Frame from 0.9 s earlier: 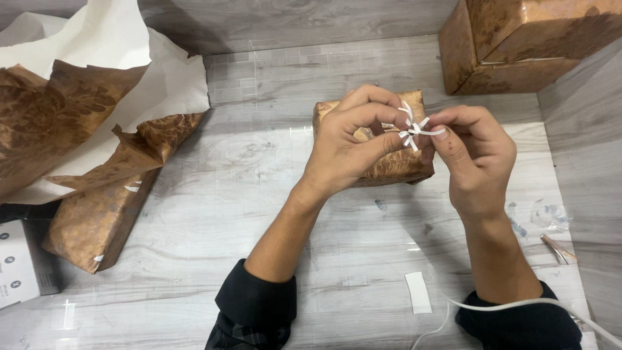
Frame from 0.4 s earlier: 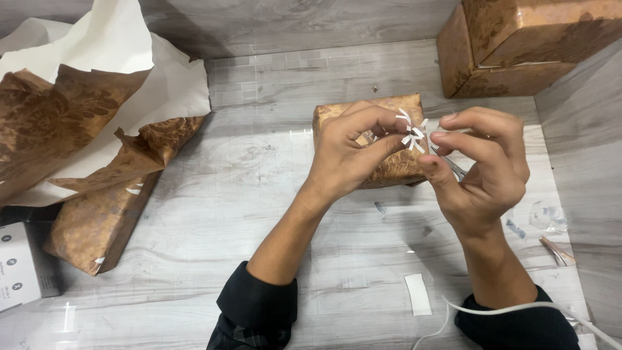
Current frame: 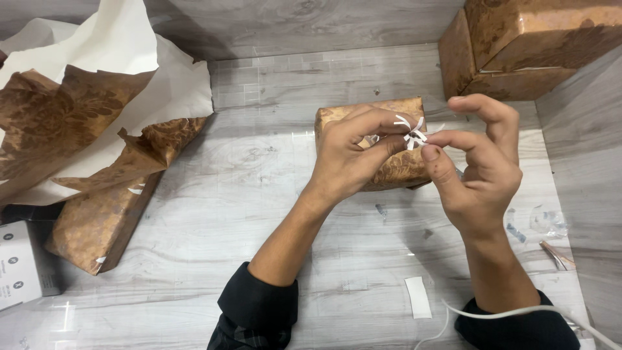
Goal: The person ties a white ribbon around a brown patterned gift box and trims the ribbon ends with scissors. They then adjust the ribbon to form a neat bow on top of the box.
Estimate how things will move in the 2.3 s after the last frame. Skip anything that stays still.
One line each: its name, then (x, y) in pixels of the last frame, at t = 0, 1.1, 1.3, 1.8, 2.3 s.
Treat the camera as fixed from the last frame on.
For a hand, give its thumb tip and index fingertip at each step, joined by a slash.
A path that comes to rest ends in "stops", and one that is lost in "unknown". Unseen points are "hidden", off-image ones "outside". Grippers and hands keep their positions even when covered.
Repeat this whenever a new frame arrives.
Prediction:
white paper ribbon bow: (413, 134) (409, 141) (408, 142) (404, 144) (405, 149)
right hand: (421, 150)/(428, 140) (429, 151)/(432, 144) (424, 160)/(427, 145) (404, 157)/(423, 142) (430, 156)/(429, 144)

